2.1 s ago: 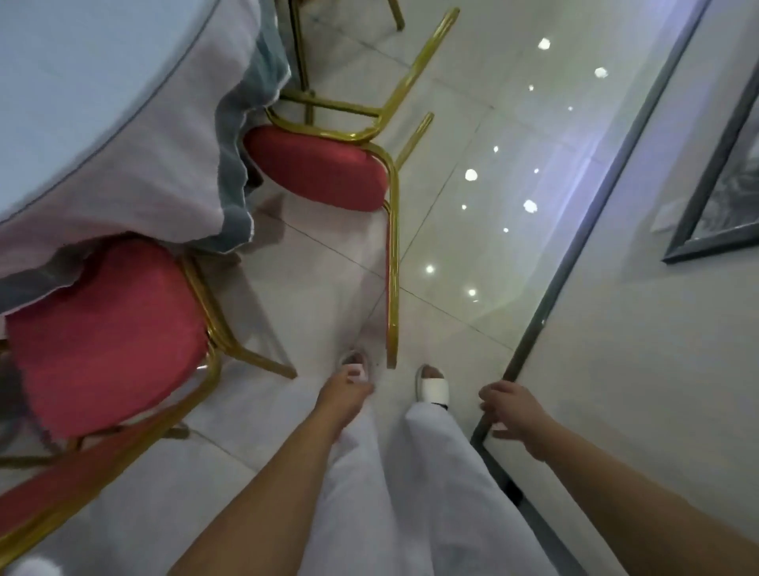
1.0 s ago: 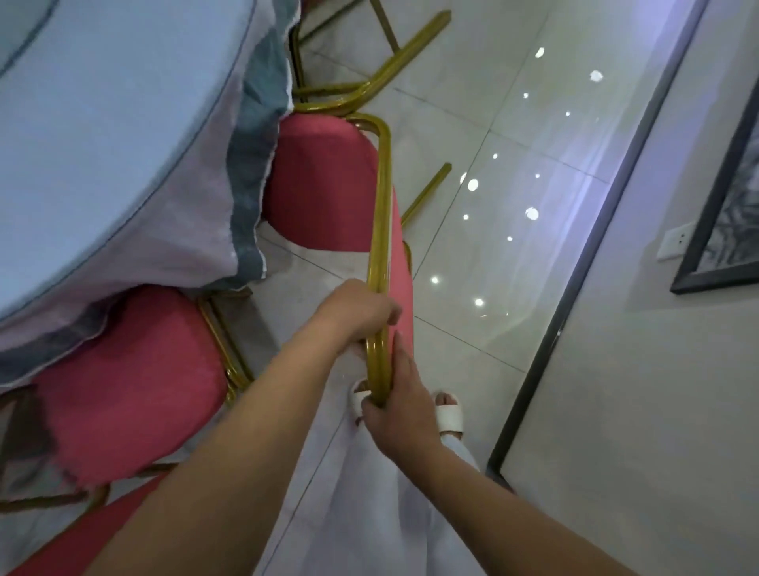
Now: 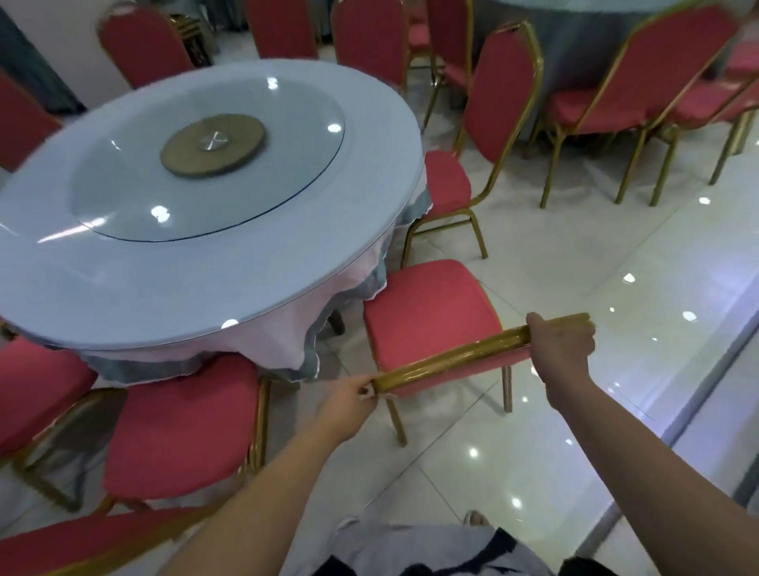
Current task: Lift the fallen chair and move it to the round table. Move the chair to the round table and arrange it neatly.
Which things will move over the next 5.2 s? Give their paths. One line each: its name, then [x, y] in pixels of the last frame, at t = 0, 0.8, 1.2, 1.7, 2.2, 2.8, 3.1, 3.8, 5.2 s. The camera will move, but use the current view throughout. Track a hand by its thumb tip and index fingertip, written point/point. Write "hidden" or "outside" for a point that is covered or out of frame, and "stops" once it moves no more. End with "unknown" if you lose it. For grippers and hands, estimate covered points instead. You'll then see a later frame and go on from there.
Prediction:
red banquet chair with gold frame: [441, 333] [490, 288] [489, 289] [466, 301] [434, 318] [402, 314] [403, 321] [396, 352] [396, 352]
red banquet chair with gold frame: [477, 143] [477, 143] [477, 143] [477, 143] [477, 143] [477, 143] [477, 143] [477, 143] [449, 168]
left hand: [380, 397]/[389, 382] [499, 340]/[496, 321] [511, 323]/[507, 302] [521, 345]/[518, 323] [500, 352]/[490, 335] [424, 322]/[430, 318] [433, 341]/[434, 328] [565, 160]/[550, 155] [544, 88]/[523, 80]
right hand: [530, 315]/[579, 319] [593, 274]/[583, 244] [636, 257]/[585, 257] [606, 232]/[572, 251] [553, 243]/[549, 243] [504, 234]/[495, 237] [523, 245]/[505, 251] [595, 132]/[579, 126] [542, 47]/[518, 33]

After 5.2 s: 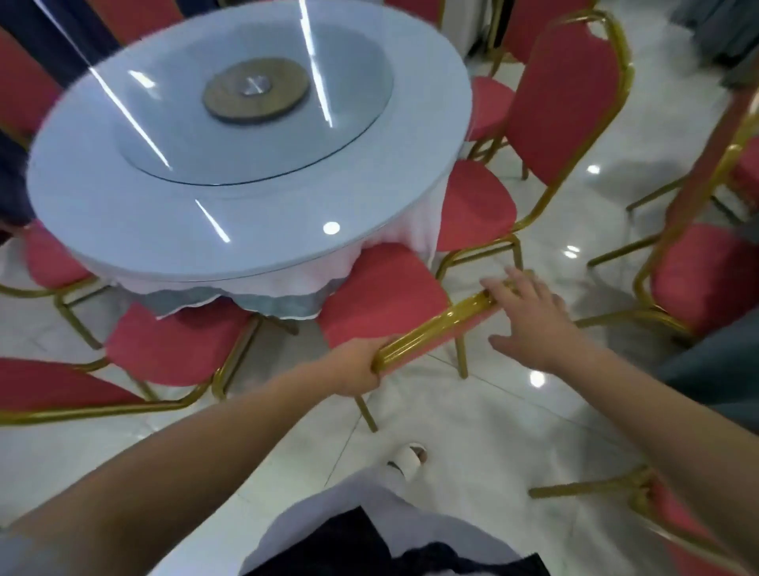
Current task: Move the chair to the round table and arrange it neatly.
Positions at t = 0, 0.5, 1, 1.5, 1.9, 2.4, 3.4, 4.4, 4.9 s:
red banquet chair with gold frame: [403, 315] [364, 354] [352, 332] [381, 329] stops
red banquet chair with gold frame: [528, 148] [528, 148] [528, 148] [528, 148] [528, 148] [528, 148] [528, 148] [524, 131] [524, 131]
left hand: [380, 381]/[403, 339] [287, 444]/[306, 442] [284, 396]/[306, 398] [321, 328]/[326, 321] [452, 237]/[459, 230] [585, 150]/[590, 145] outside/[558, 4] [587, 28]/[571, 38] [633, 9]/[594, 37]
right hand: [488, 341]/[482, 278] [431, 389]/[433, 389] [409, 340]/[409, 338] [416, 294]/[412, 295] [541, 223]/[536, 221] [666, 125]/[660, 120] outside/[593, 26] outside/[614, 17] outside

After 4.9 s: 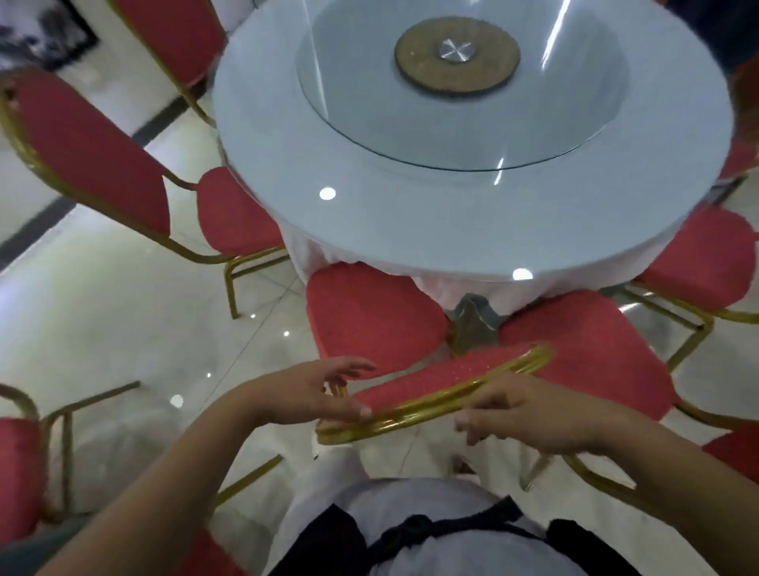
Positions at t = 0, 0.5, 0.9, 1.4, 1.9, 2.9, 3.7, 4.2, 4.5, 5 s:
red banquet chair with gold frame: [403, 356] [392, 337] [322, 381] [297, 364] [304, 325] [310, 334] stops
red banquet chair with gold frame: [629, 380] [629, 380] [629, 380] [629, 380] [629, 380] [629, 380] [701, 431] [658, 453] [609, 454] [549, 361]
left hand: [375, 411]/[382, 365] [351, 434]/[374, 407] [133, 455]/[133, 423] [189, 424]/[101, 411] [184, 336]/[110, 317] [269, 366]/[227, 312] outside outside outside [629, 479]/[631, 469]
right hand: [455, 413]/[460, 433] [512, 386]/[496, 381] [352, 530]/[336, 502] [252, 509]/[229, 440] [240, 417]/[225, 375] [374, 423]/[374, 386] outside outside outside outside

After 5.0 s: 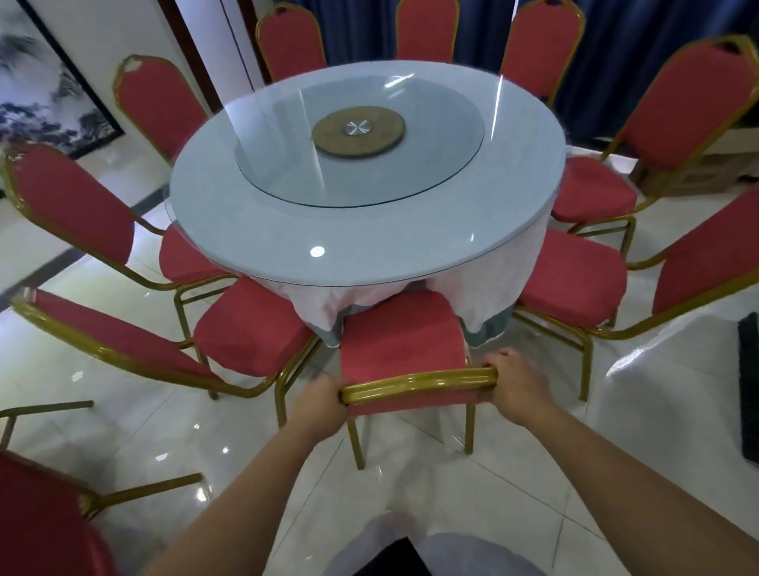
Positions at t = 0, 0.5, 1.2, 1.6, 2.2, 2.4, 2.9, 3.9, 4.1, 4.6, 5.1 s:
red banquet chair with gold frame: [407, 362] [408, 347] [420, 348] [423, 357] [429, 353] [446, 353] stops
red banquet chair with gold frame: [629, 273] [629, 273] [629, 273] [629, 273] [629, 273] [629, 273] [629, 273] [608, 268] [595, 274] [593, 286] [640, 322]
left hand: [345, 405]/[356, 402] [361, 382]/[381, 375] [379, 388]/[392, 388] [381, 410]/[388, 407] [515, 389]/[514, 355] [682, 429]/[714, 411] outside outside outside outside outside
right hand: [477, 386]/[480, 379] [482, 369]/[494, 353] [525, 357]/[516, 352] [529, 370]/[522, 372] [625, 408]/[618, 377] [724, 426]/[717, 401] outside outside outside outside outside

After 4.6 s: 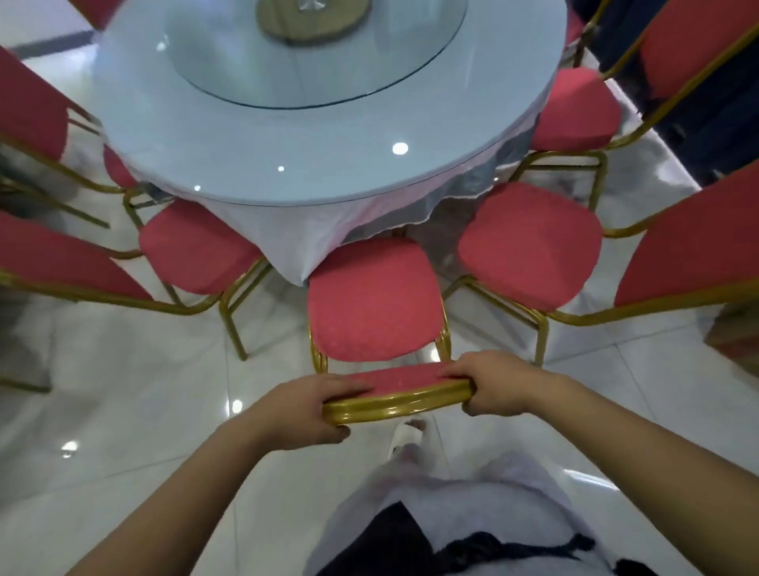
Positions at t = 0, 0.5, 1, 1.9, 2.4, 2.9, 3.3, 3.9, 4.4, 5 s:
red banquet chair with gold frame: [382, 333] [376, 396] [368, 419] [371, 304] [373, 288] [361, 291] [355, 286] stops
left hand: [347, 429]/[376, 378] [336, 558]/[364, 505] outside [283, 369]/[305, 345] [289, 351]/[299, 325] [246, 344]/[260, 327] [240, 343]/[262, 309] [398, 344]/[391, 284] [696, 334]/[693, 275] outside
right hand: [468, 403]/[435, 385] [507, 512]/[506, 497] [502, 565]/[452, 531] [438, 363]/[407, 362] [446, 332]/[433, 331] [415, 324]/[395, 324] [406, 324]/[399, 316] [543, 386]/[559, 353] outside outside

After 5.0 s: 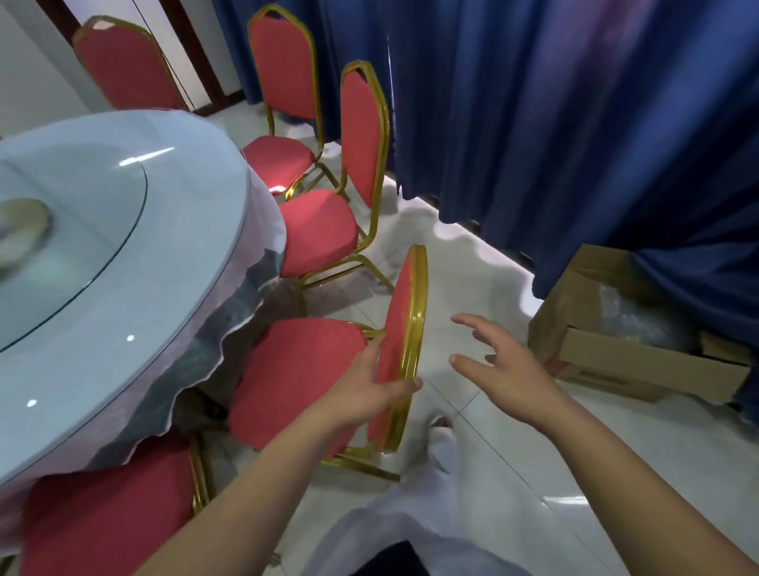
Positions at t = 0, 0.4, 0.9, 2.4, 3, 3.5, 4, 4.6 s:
red banquet chair with gold frame: [338, 374] [349, 373] [338, 361] [301, 330] [296, 346] [287, 350] [259, 417] [259, 417]
left hand: [425, 381]/[393, 330] [445, 281]/[416, 246] [443, 309]/[417, 275] [302, 347]/[299, 317] [286, 359]/[289, 330] [322, 323]/[295, 303] [403, 140]/[378, 127] [393, 101]/[368, 96]
right hand: [448, 352]/[449, 313] [517, 245]/[508, 226] [433, 267]/[406, 279] [344, 241]/[337, 249] [334, 246]/[333, 257] [342, 244]/[317, 241] [412, 118]/[399, 107] [390, 74]/[369, 61]

